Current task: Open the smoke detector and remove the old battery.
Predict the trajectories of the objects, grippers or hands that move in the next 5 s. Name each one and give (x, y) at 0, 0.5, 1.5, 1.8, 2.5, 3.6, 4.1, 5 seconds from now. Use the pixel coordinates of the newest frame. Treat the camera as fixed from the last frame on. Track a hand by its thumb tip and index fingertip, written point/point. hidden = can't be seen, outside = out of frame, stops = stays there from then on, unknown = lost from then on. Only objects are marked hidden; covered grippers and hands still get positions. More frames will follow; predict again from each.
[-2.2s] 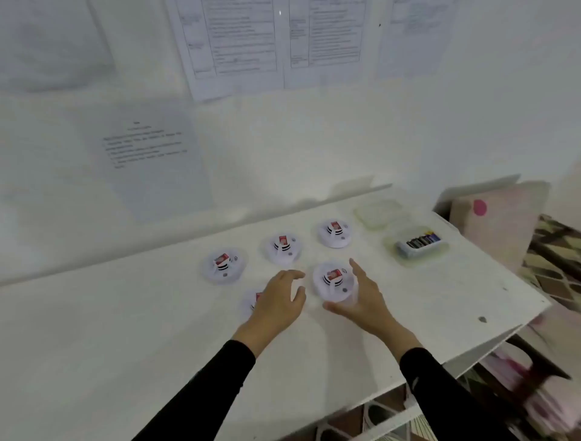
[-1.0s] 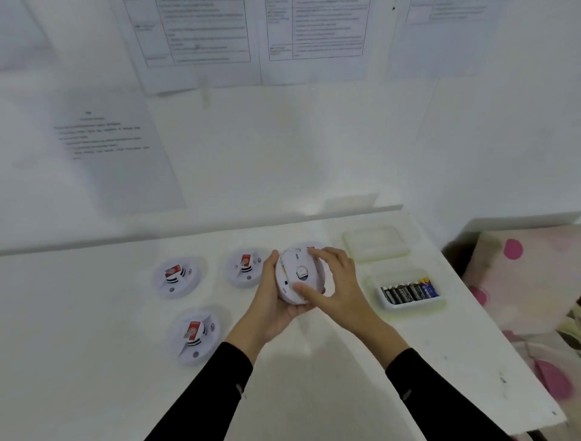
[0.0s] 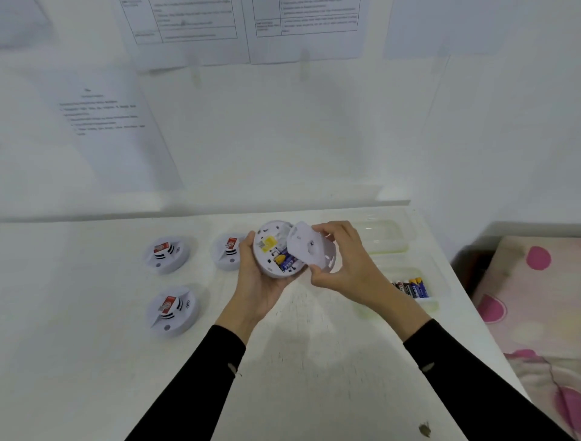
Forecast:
round white smoke detector: (277, 249) (261, 256) (283, 237) (285, 236) (302, 228) (299, 231) (301, 231) (293, 230)
white mounting plate: (311, 246) (302, 310) stops
blue and yellow battery: (287, 263) (272, 264) (293, 251) (293, 252) (310, 246) (350, 236) stops
blue and yellow battery: (282, 257) (266, 261) (290, 242) (291, 242) (308, 234) (306, 235) (309, 236) (316, 218)
left hand: (257, 232)/(288, 231) (239, 241)/(266, 238) (258, 224)/(278, 209) (261, 220)/(280, 207) (279, 215)/(297, 200) (275, 217)/(297, 206) (279, 216)/(303, 206) (271, 217)/(299, 212)
right hand: (311, 270)/(313, 232) (308, 328)/(303, 294) (307, 245)/(304, 240) (308, 246)/(301, 245) (335, 238)/(321, 231) (359, 219)/(356, 225) (304, 251)/(312, 216) (323, 223)/(315, 211)

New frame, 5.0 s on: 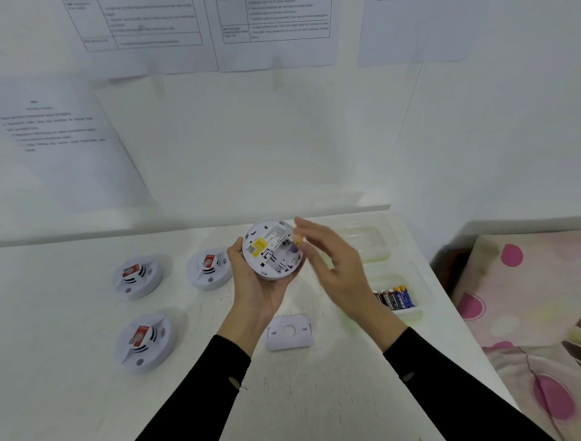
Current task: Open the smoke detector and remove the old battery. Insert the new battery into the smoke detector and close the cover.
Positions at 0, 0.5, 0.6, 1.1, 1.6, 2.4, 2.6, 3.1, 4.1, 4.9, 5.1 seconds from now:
round white smoke detector: (272, 249) (272, 251) (271, 252) (253, 296) (258, 329) (258, 320) stops
round white smoke detector: hidden hidden hidden (279, 262) (279, 262) (279, 262) (278, 255) (276, 236) (274, 246) stops
blue and yellow battery: (296, 239) (343, 244) (341, 246) (335, 247) stops
left hand: (248, 237)/(277, 230) (250, 235)/(279, 229) (247, 234)/(279, 230) (240, 279)/(258, 274) (250, 305)/(251, 312) (283, 258)/(263, 242) (293, 251)/(262, 234) (249, 217)/(284, 220) (253, 227)/(278, 218) (254, 220)/(282, 216) (258, 221)/(288, 223)
right hand: (303, 244)/(294, 230) (343, 235)/(342, 235) (342, 238)/(340, 237) (292, 335)/(284, 321) (295, 349)/(292, 315) (308, 258)/(293, 259) (311, 243)/(305, 239) (271, 247)/(287, 215) (265, 264)/(274, 225) (272, 259)/(270, 223) (273, 263)/(270, 224)

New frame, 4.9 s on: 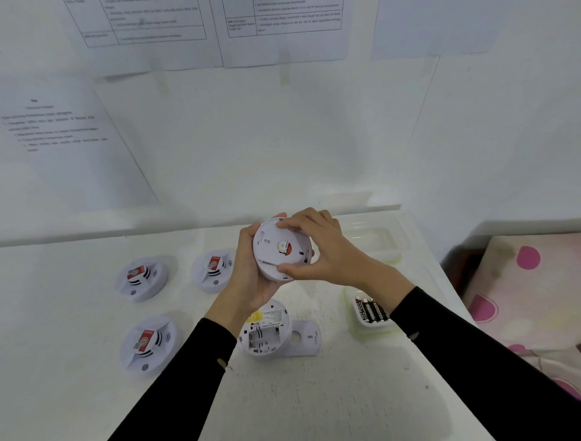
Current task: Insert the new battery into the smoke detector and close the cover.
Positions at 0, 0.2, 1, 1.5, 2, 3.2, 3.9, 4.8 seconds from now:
round white smoke detector: (282, 248) (284, 250) (290, 247) (291, 245) (288, 252) (252, 241) (278, 241) (287, 230)
white mounting plate: (284, 246) (287, 249) (294, 247) (299, 246) (295, 258) (308, 266) stops
red battery: hidden hidden hidden hidden hidden (268, 243) (294, 245) (303, 233)
red battery: hidden hidden hidden hidden hidden (260, 241) (288, 242) (297, 232)
left hand: (260, 223)/(290, 219) (265, 225)/(296, 227) (276, 223)/(300, 223) (285, 214)/(306, 220) (288, 224)/(291, 245) (233, 224)/(258, 214) (258, 217)/(282, 209) (269, 208)/(293, 203)
right hand: (280, 267)/(278, 227) (280, 270)/(278, 228) (289, 269)/(287, 226) (295, 271)/(297, 228) (297, 283)/(291, 243) (300, 236)/(294, 224) (310, 236)/(300, 230) (315, 234)/(305, 237)

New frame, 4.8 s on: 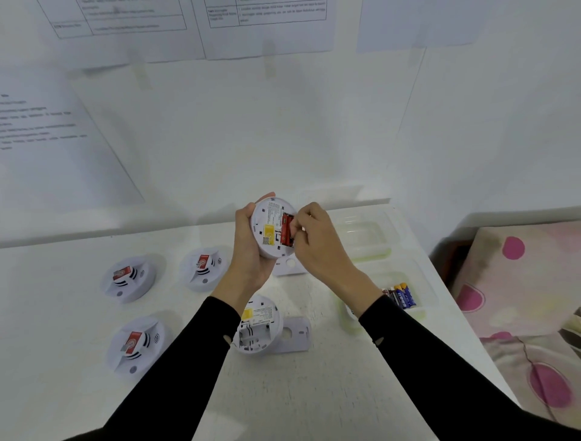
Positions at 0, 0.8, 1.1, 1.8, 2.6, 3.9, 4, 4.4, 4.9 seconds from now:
round white smoke detector: (274, 227) (293, 224) (297, 226) (281, 224) (277, 233) (265, 224) (268, 224) (272, 231) (261, 242)
red battery: (290, 230) (306, 225) (311, 225) (348, 213) hidden hidden hidden (340, 244) (340, 244)
red battery: (285, 229) (304, 225) (309, 227) (291, 225) (288, 234) (282, 212) (282, 216) (353, 227) (346, 244)
left hand: (255, 205)/(280, 200) (278, 197)/(295, 183) (288, 200)/(299, 186) (251, 197)/(281, 189) (250, 213)/(280, 202) (239, 199)/(273, 195) (244, 203)/(281, 196) (246, 204)/(286, 204) (245, 226)/(256, 229)
right hand: (303, 230)/(293, 234) (318, 213)/(308, 214) (322, 212)/(316, 216) (353, 200)/(349, 197) (298, 247)/(291, 210) (292, 236)/(280, 227) (297, 222)/(288, 214) (351, 208)/(358, 228) (301, 242)/(294, 241)

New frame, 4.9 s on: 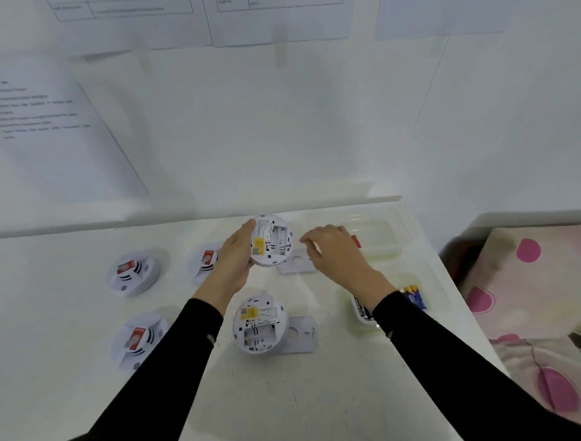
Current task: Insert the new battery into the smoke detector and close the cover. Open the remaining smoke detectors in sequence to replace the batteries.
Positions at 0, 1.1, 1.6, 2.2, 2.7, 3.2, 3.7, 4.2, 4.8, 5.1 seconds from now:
round white smoke detector: (270, 240) (276, 257) stops
round white smoke detector: (208, 263) (207, 264) (169, 250) (133, 255) (107, 259) (129, 251) (194, 244) (273, 242) (303, 238) (305, 234)
white mounting plate: hidden hidden (195, 248) (166, 233) (222, 272) stops
blue and yellow battery: hidden hidden hidden hidden (160, 261) (186, 254) (238, 247) (291, 247) (370, 240) (369, 240)
blue and yellow battery: hidden hidden hidden (176, 261) (152, 258) (179, 250) (232, 243) (284, 241) (305, 240) (308, 236)
left hand: (253, 222)/(264, 225) (243, 268)/(205, 238) (168, 228)/(206, 230) (138, 228)/(181, 225) (113, 238)/(151, 231) (137, 232)/(166, 216) (190, 218)/(218, 202) (246, 221)/(271, 204) (271, 220)/(297, 207) (274, 218)/(299, 205)
right hand: (310, 240)/(303, 239) (279, 242)/(271, 248) (190, 255)/(205, 233) (162, 259)/(174, 218) (220, 283)/(220, 257) (212, 252)/(199, 248) (261, 238)/(248, 232) (291, 236)/(299, 234) (372, 237)/(367, 233) (353, 216)/(349, 206)

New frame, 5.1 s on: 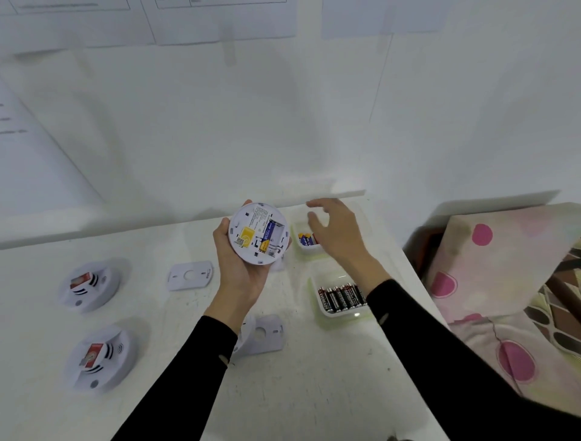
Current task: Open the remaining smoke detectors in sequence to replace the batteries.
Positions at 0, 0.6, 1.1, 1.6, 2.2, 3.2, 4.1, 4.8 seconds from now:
round white smoke detector: (259, 234) (276, 231) (267, 224) (267, 228) (206, 234) (160, 279) stops
round white smoke detector: (89, 286) (89, 286) (89, 286) (89, 286) (89, 286) (94, 286) (62, 294) (215, 270)
blue and yellow battery: (268, 235) (285, 235) (283, 232) (340, 232) (334, 236) stops
left hand: (232, 219)/(256, 205) (251, 214)/(276, 204) (243, 212)/(278, 206) (239, 217)/(274, 207) (213, 221)/(214, 214) (112, 294)/(71, 271) (5, 274)/(74, 267) (183, 245)/(230, 249)
right hand: (313, 213)/(309, 202) (286, 255)/(286, 217) (291, 238)/(278, 223) (340, 220)/(338, 228) (268, 235)/(262, 234) (115, 312)/(114, 291) (13, 330)/(46, 268) (199, 303)/(210, 244)

